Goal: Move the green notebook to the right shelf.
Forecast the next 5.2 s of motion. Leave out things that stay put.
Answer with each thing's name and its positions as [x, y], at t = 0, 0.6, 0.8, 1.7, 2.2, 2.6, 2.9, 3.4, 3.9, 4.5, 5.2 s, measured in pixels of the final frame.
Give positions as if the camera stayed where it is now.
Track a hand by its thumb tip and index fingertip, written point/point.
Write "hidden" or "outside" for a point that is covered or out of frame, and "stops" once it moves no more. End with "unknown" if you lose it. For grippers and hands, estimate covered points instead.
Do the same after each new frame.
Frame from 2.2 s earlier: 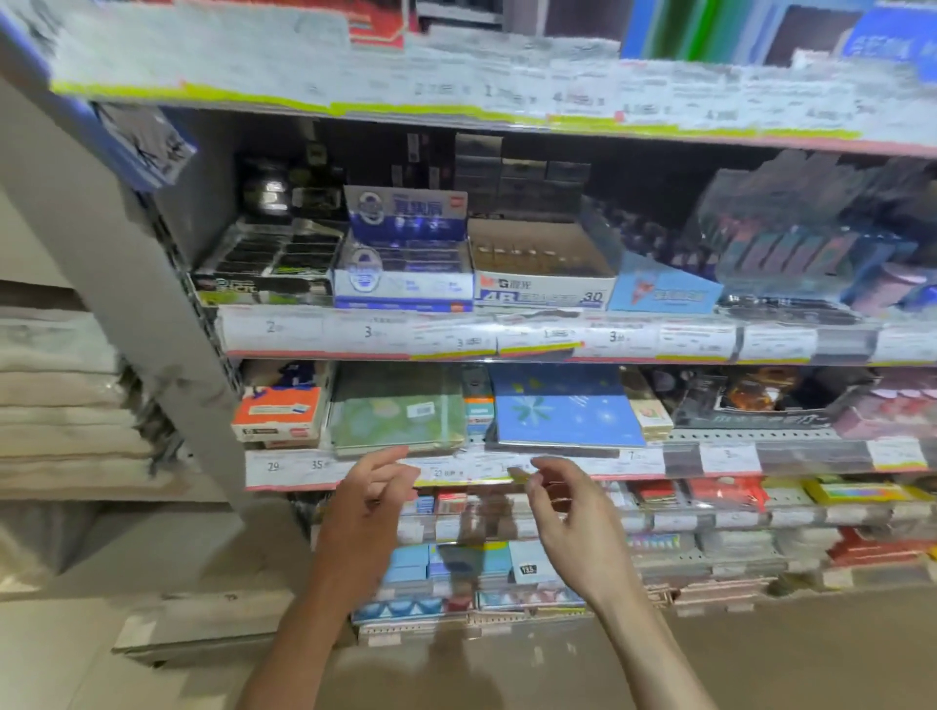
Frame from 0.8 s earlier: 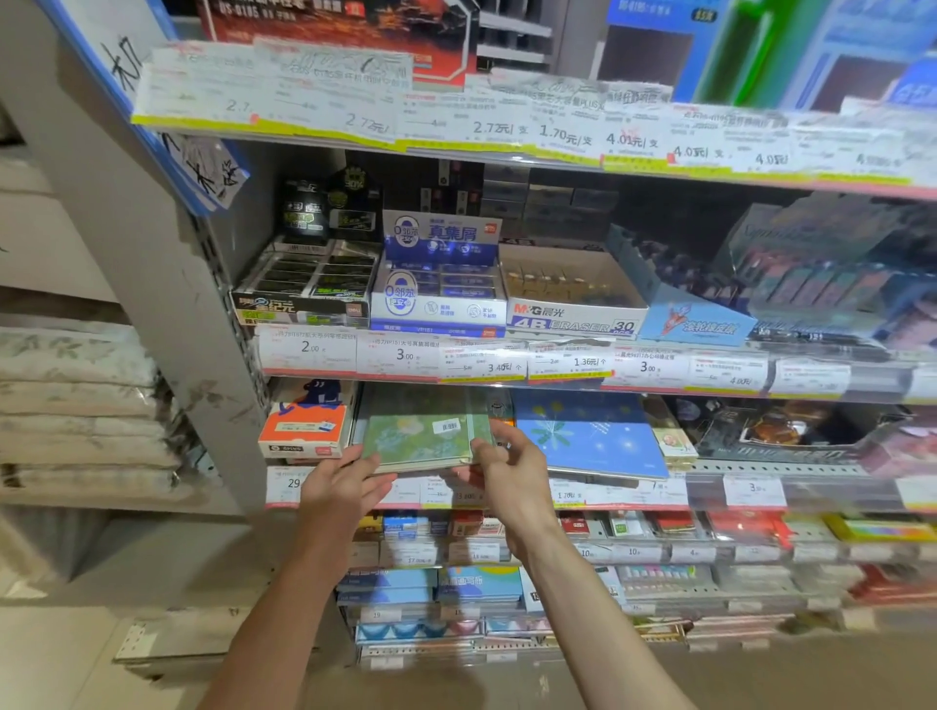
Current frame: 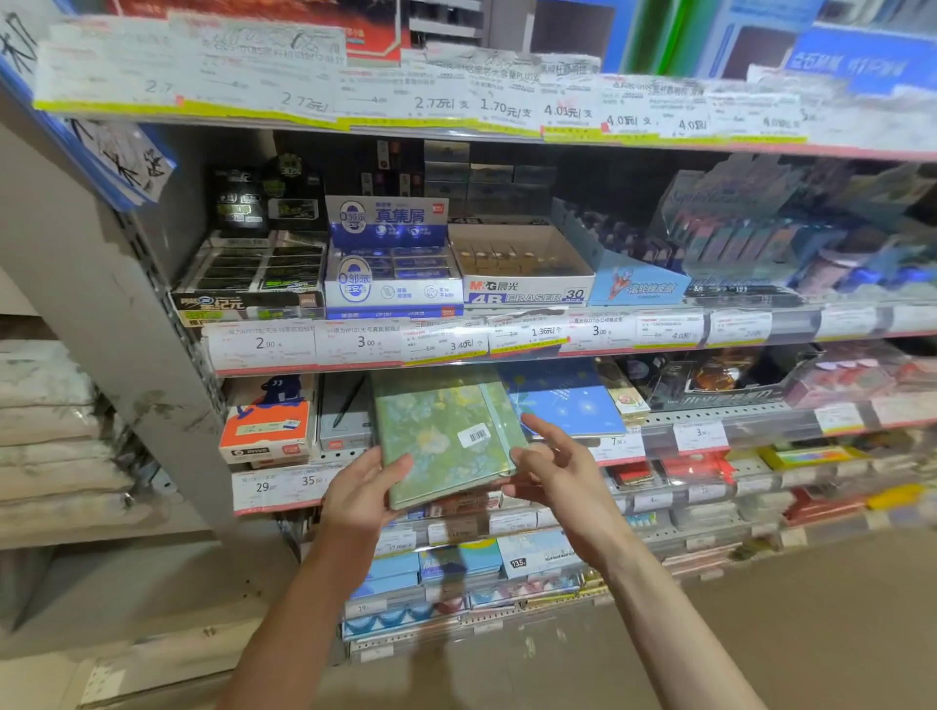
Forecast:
green floral notebook: [447, 433] [551, 465] [624, 491] outside outside outside outside outside outside outside outside
left hand: [412, 458]/[401, 449] [502, 514]/[505, 491] [572, 546]/[570, 522] outside outside outside outside outside outside outside outside
right hand: [515, 454]/[514, 421] [601, 499]/[632, 515] [671, 536]/[698, 547] outside outside outside outside outside outside outside outside

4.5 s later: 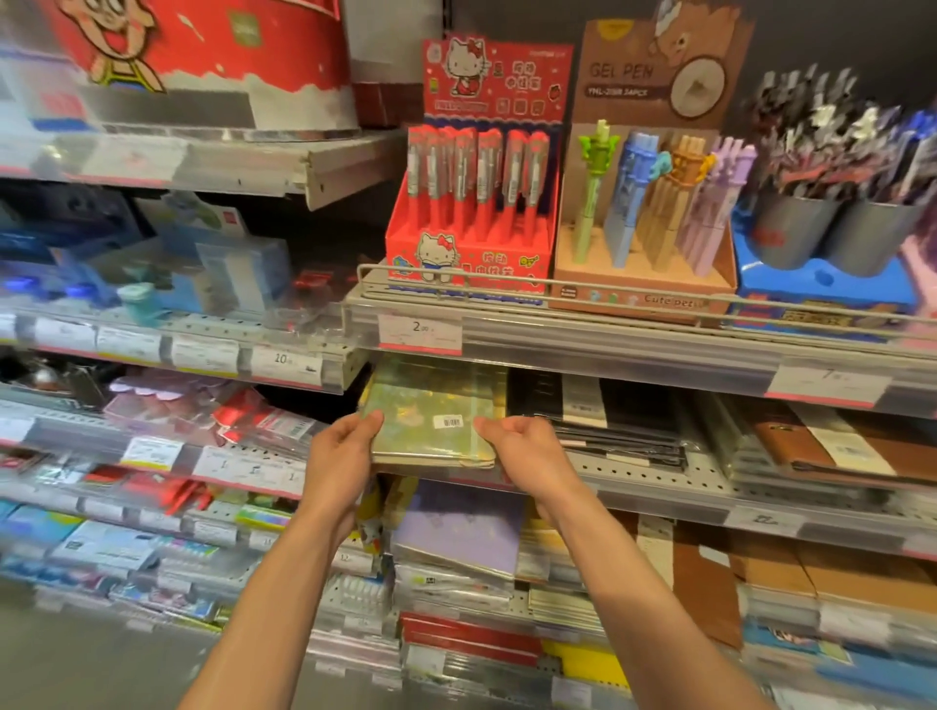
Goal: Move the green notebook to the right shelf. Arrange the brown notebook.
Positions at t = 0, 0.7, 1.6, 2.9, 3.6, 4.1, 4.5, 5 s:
brown leather notebook: [842, 442] [842, 442] [844, 443] [625, 421] [633, 409] stops
left hand: [379, 413]/[391, 415] [475, 420]/[468, 395] [817, 447]/[749, 414] [585, 444]/[546, 406] [585, 441]/[557, 401] [417, 408]/[410, 394] [375, 413]/[364, 398] [382, 420]/[374, 397]
right hand: [478, 415]/[493, 440] [614, 451]/[619, 428] outside [673, 454]/[714, 429] [696, 454]/[726, 426] [550, 421]/[546, 421] [474, 413]/[492, 399] [491, 417]/[505, 396]

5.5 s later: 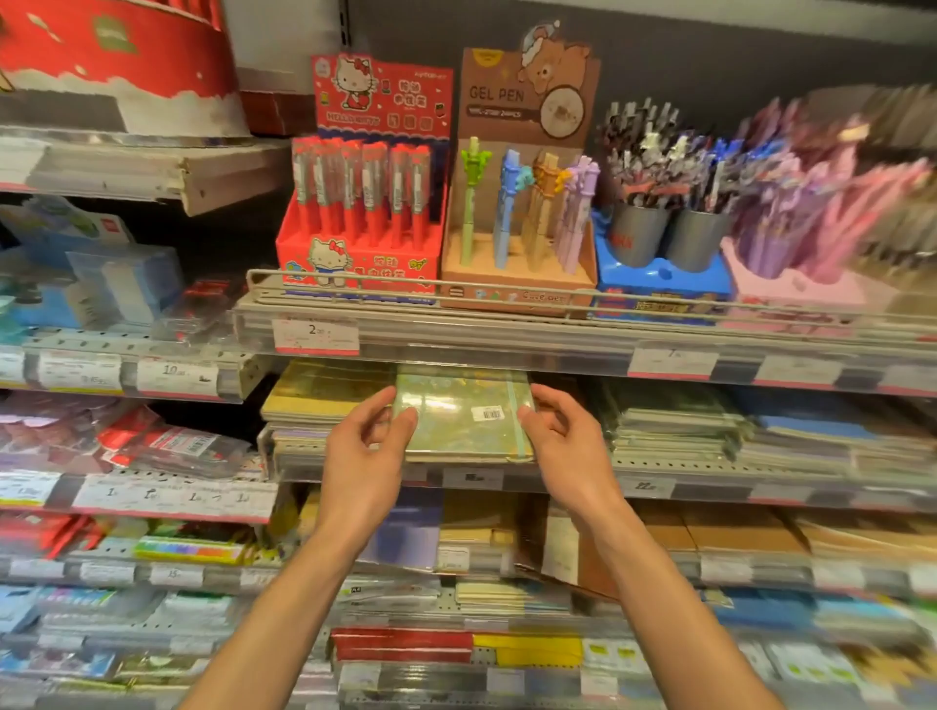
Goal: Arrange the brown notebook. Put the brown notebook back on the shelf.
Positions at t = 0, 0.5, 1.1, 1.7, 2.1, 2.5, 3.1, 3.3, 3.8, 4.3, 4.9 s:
green floral notebook: [464, 413] [654, 424] [697, 424] [678, 402] stops
brown leather notebook with clasp: [568, 546] [568, 546] [568, 546] [568, 546] [568, 546] [568, 546] [580, 548] [578, 549] [590, 563] [601, 644] [543, 573]
left hand: [409, 408]/[394, 383] [609, 407]/[583, 380] [661, 453]/[630, 415] [652, 416]/[626, 396] [646, 416]/[625, 393] [606, 459]/[606, 450] [536, 516]/[527, 518] [540, 510]/[531, 522] [560, 529]/[548, 524] [569, 639]/[549, 618] [489, 559]/[470, 542]
right hand: [526, 406]/[531, 381] [724, 420]/[721, 399] [750, 450]/[765, 423] [719, 426]/[733, 411] [722, 424]/[738, 403] [754, 465]/[762, 443] [634, 541]/[652, 539] [626, 538]/[643, 537] [634, 572]/[641, 555] [659, 705]/[668, 664] [616, 611]/[628, 560]

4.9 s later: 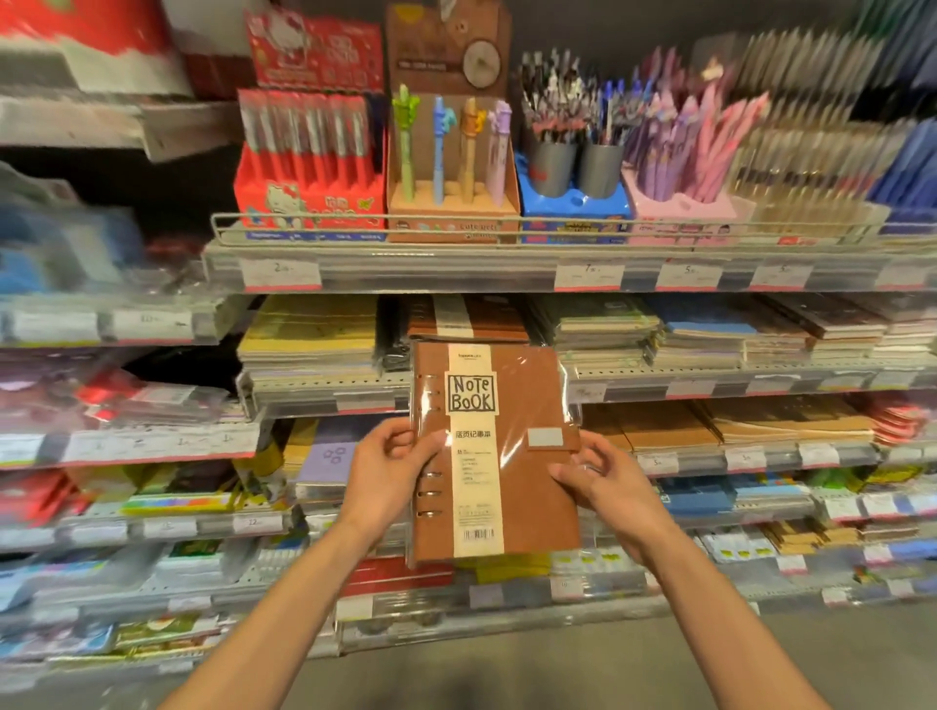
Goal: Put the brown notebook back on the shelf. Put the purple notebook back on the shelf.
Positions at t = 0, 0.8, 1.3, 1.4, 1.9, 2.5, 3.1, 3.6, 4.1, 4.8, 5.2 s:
brown leather notebook with clasp: [493, 451] [471, 346] [477, 333] [479, 333] [478, 321] stops
purple notebook: [337, 451] [337, 451] [337, 451] [337, 451] [337, 451] [337, 451] [337, 451] [352, 455] [357, 491] [352, 480] [301, 390]
left hand: [446, 435]/[431, 429] [443, 379]/[408, 329] [453, 339]/[421, 311] [453, 354]/[426, 319] [455, 332]/[424, 305] [446, 332]/[420, 306] [312, 443]/[313, 437] [320, 444]/[321, 448] [316, 496]/[312, 502] [284, 495]/[274, 479] [230, 383]/[225, 371]
right hand: [550, 468]/[560, 434] [524, 333]/[524, 343] [534, 350]/[550, 345] [538, 347]/[563, 333] [518, 338]/[530, 320] [528, 363]/[531, 341] [436, 452]/[428, 452] [395, 447]/[412, 443] [405, 516]/[409, 499] [420, 521]/[426, 487] [364, 404]/[367, 389]

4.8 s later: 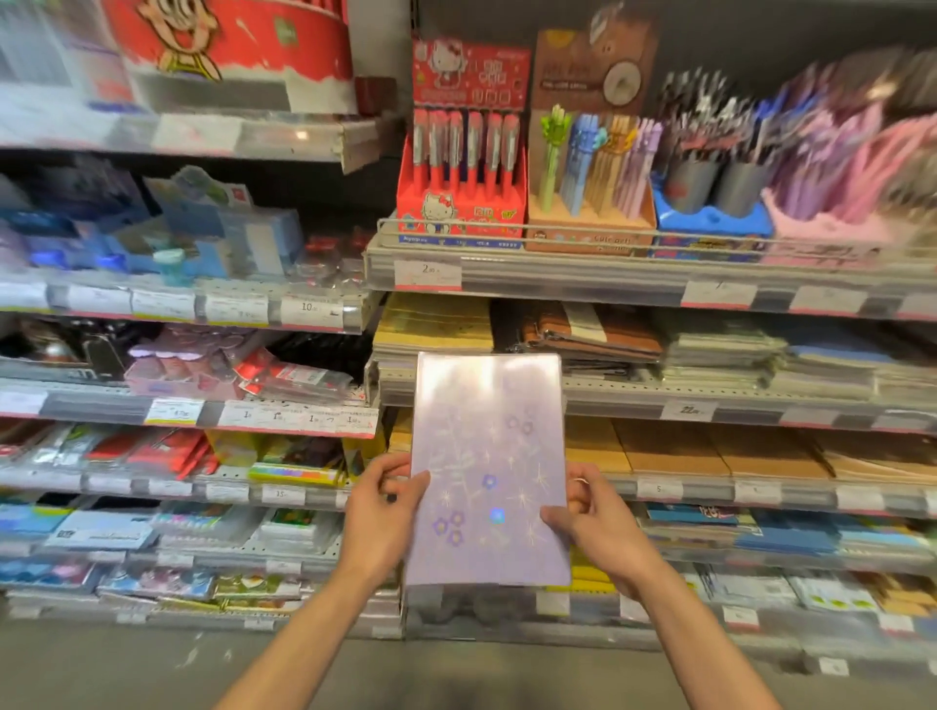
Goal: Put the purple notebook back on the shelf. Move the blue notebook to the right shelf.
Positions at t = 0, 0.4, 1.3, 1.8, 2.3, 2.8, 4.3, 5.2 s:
purple notebook: [488, 468] [443, 382] [434, 333] [435, 328] stops
left hand: [426, 475]/[417, 459] [382, 369]/[375, 359] [391, 358]/[381, 340] [398, 380]/[403, 349] [400, 369]/[395, 339] [291, 497]/[285, 471] outside outside
right hand: [545, 515]/[549, 484] [494, 400]/[494, 386] [474, 347]/[498, 335] [468, 353]/[474, 334] [475, 359]/[491, 335] [406, 491]/[418, 472] outside outside

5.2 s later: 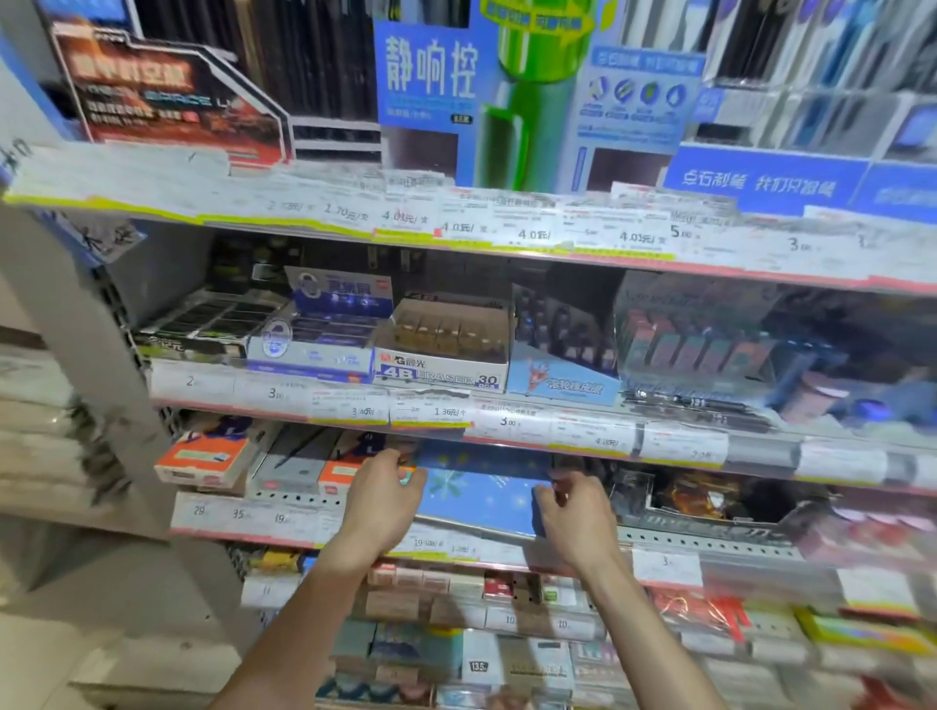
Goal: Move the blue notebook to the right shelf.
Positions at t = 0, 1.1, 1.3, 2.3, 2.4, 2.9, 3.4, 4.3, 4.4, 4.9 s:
blue fireworks notebook: [477, 487] [483, 558] [477, 601] outside outside outside outside outside outside outside
left hand: [423, 465]/[405, 464] [423, 555]/[412, 542] [420, 598]/[398, 601] outside outside outside outside outside outside outside
right hand: [543, 485]/[552, 477] [541, 597]/[562, 581] [542, 661]/[560, 641] outside outside outside outside outside outside outside

